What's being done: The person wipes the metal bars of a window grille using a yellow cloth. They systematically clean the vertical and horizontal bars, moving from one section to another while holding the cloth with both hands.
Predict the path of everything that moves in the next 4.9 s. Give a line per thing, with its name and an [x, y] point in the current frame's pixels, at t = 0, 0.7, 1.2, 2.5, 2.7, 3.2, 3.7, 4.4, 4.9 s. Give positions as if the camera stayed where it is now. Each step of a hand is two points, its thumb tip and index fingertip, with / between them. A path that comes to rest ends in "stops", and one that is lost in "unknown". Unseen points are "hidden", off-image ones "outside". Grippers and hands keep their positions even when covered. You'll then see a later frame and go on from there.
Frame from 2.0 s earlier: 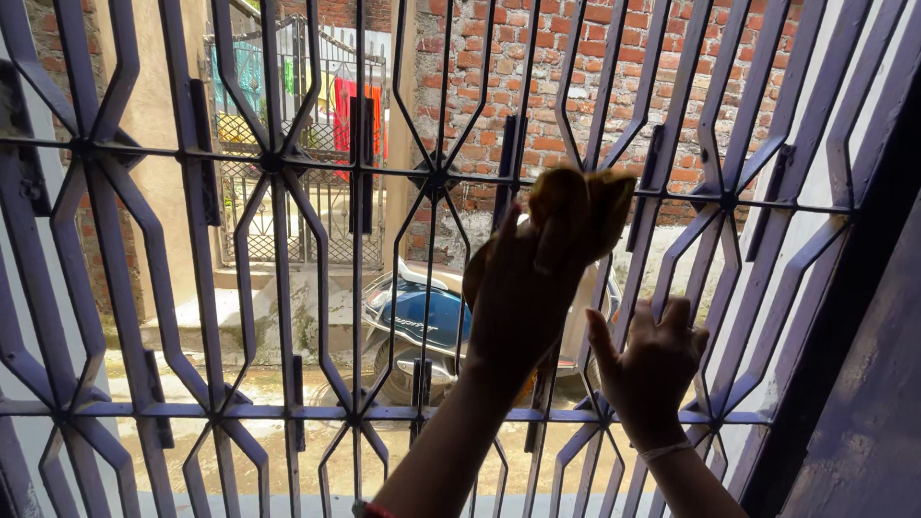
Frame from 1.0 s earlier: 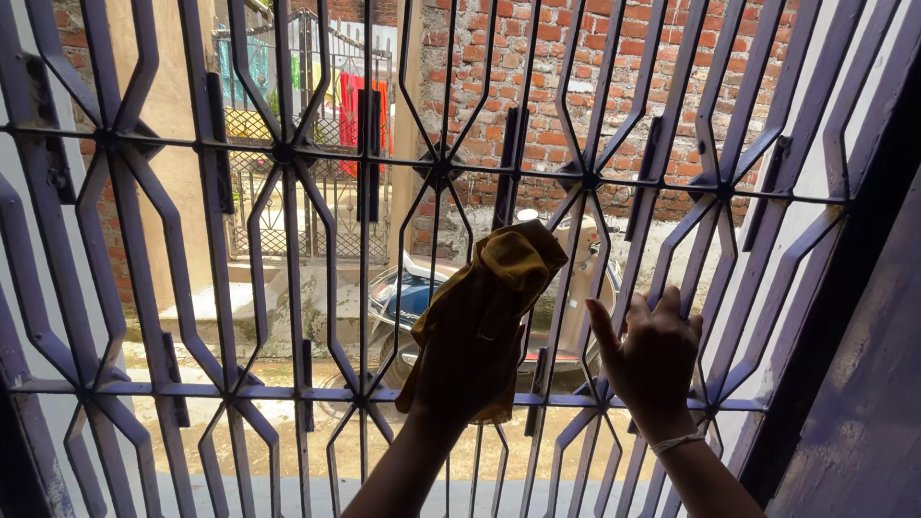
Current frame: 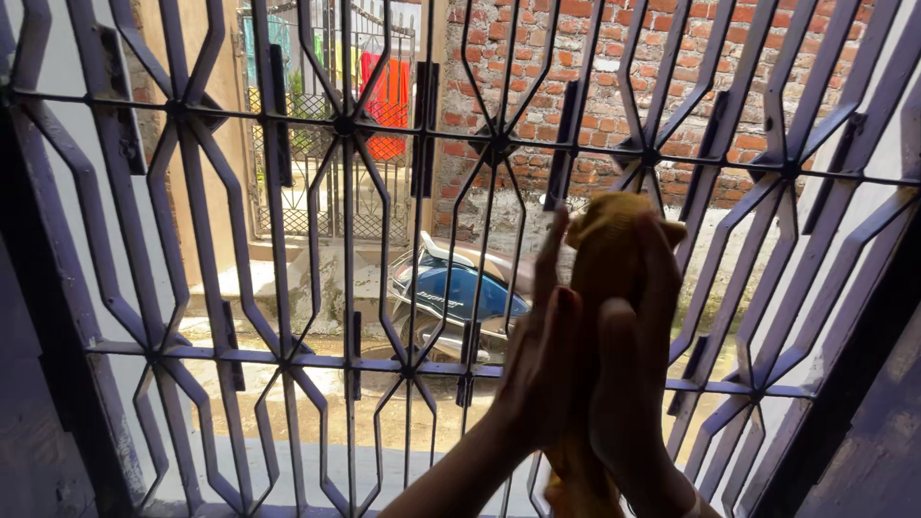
yellow cloth: [604, 273] [601, 289] [577, 312] [533, 275] [510, 348] [473, 246] [444, 291] [424, 275] [466, 223]
left hand: [566, 285]/[560, 225] [437, 249]/[458, 189] [410, 257]/[448, 198] [401, 255]/[436, 202] [385, 237]/[423, 184] [327, 250]/[353, 197] [331, 253]/[336, 200] [324, 251]/[273, 201] [314, 258]/[294, 207]
right hand: [622, 295]/[641, 231] [543, 335]/[540, 277] [543, 326]/[535, 283] [484, 322]/[512, 271] [483, 384]/[479, 358] [429, 287]/[439, 212] [405, 327]/[405, 268] [368, 325]/[356, 266] [431, 242]/[415, 194]

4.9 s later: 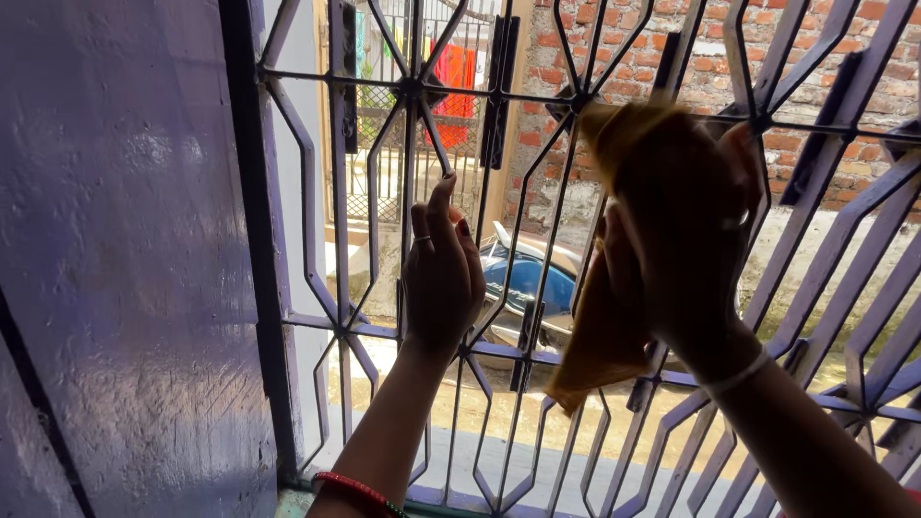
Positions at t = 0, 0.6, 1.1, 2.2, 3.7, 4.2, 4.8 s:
yellow cloth: [640, 194] [572, 323] [569, 238] [658, 281] [713, 287] [745, 286] [827, 241]
left hand: [457, 230]/[446, 178] [447, 214]/[446, 185] [439, 217]/[440, 190] [440, 225]/[443, 201] [429, 231]/[432, 213] [578, 255]/[592, 207] [646, 279]/[659, 253]
right hand: [593, 215]/[588, 162] [565, 345]/[569, 308] [501, 275]/[537, 207] [619, 335]/[631, 291] [669, 340]/[673, 288] [680, 327]/[719, 274] [730, 285]/[797, 253]

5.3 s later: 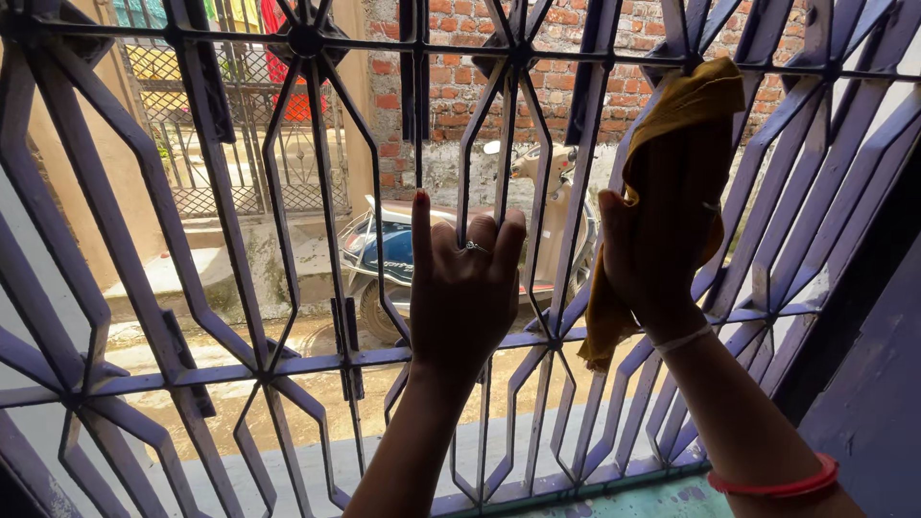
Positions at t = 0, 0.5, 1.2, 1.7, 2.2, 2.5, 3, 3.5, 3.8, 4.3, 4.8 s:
yellow cloth: [676, 151] [621, 305] [670, 272] [744, 208] [754, 298] [807, 140] [763, 288] [824, 208] [825, 228] [826, 202] [805, 200]
left hand: [496, 240]/[505, 214] [499, 238]/[504, 216] [492, 240]/[511, 194] [480, 235]/[511, 179] [481, 232]/[510, 174] [484, 244]/[512, 183] [476, 237]/[508, 180] [480, 238]/[512, 178] [478, 238]/[510, 178] [482, 238]/[511, 181] [481, 243]/[509, 187]
right hand: [605, 208]/[655, 168] [610, 333]/[627, 305] [655, 306]/[665, 280] [670, 251]/[717, 214] [780, 264]/[793, 258] [742, 172]/[838, 140] [745, 295]/[788, 263] [783, 239]/[800, 225] [793, 242]/[800, 235] [864, 156]/[839, 152] outside/[891, 79]

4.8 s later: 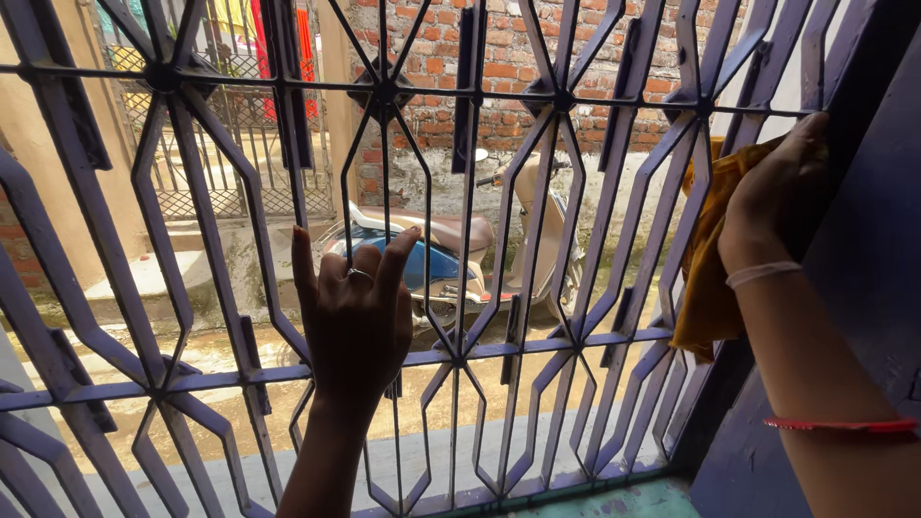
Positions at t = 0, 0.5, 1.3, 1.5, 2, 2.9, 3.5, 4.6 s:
yellow cloth: [719, 230] [723, 265] [748, 311] [683, 272] [695, 202] [672, 294] [680, 328] [688, 196]
right hand: [812, 124]/[793, 121] [744, 235]/[724, 239] [750, 326]/[756, 333] [686, 262]/[693, 258] [753, 142]/[742, 159] [713, 230]/[701, 250] [692, 308]/[697, 296] [692, 165]/[707, 167]

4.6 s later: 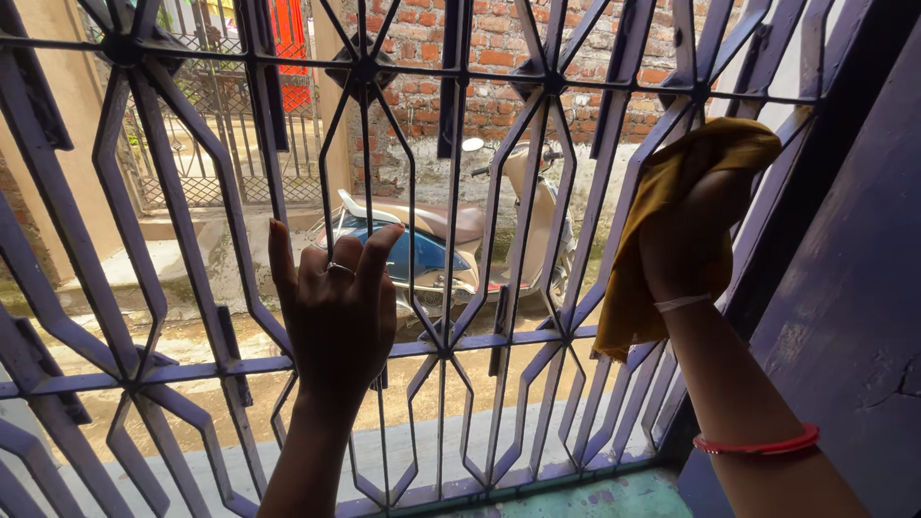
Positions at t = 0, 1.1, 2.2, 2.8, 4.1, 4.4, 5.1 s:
yellow cloth: [676, 187] [632, 356] [665, 180] [623, 301] [667, 320] [610, 228] [608, 186]
right hand: [680, 155]/[695, 157] [664, 320]/[661, 314] [667, 173]/[724, 162] [628, 294]/[647, 286] [647, 304]/[688, 281] [567, 248]/[614, 211] [563, 208]/[613, 173]

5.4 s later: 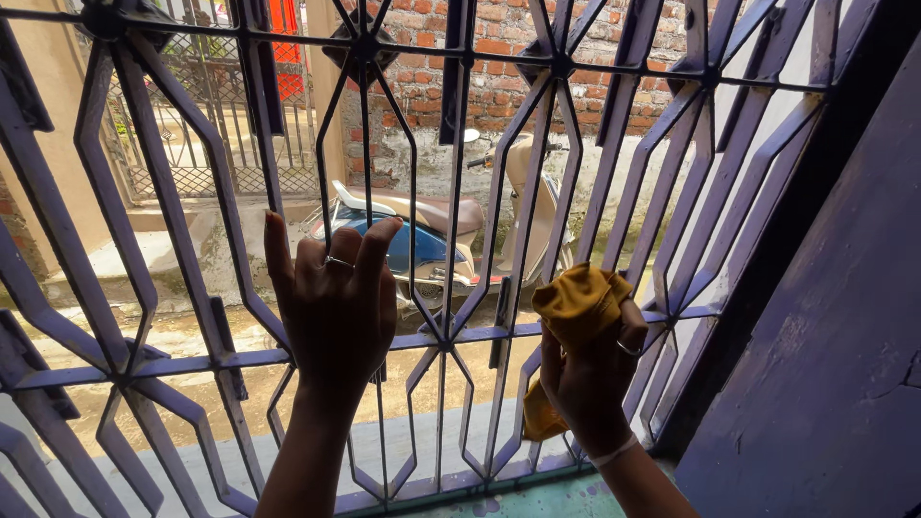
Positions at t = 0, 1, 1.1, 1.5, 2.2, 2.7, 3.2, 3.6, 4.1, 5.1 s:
yellow cloth: [578, 314] [562, 285] [582, 210] [562, 297] [598, 359] [552, 217] [522, 309] [537, 199] [525, 244] [524, 260]
left hand: [368, 255]/[387, 219] [370, 258]/[390, 224] [371, 259]/[388, 223] [377, 262]/[394, 224] [570, 368]/[538, 296] [586, 246]/[518, 166] [562, 322]/[555, 272] [593, 190]/[559, 139] [571, 235]/[566, 190] [536, 271]/[517, 251]
right hand: [547, 322]/[557, 306] [527, 299]/[534, 277] [551, 227]/[569, 199] [527, 313]/[531, 290] [631, 347]/[636, 316] [587, 344]/[598, 308] [565, 339]/[595, 297] [553, 341]/[579, 291] stops

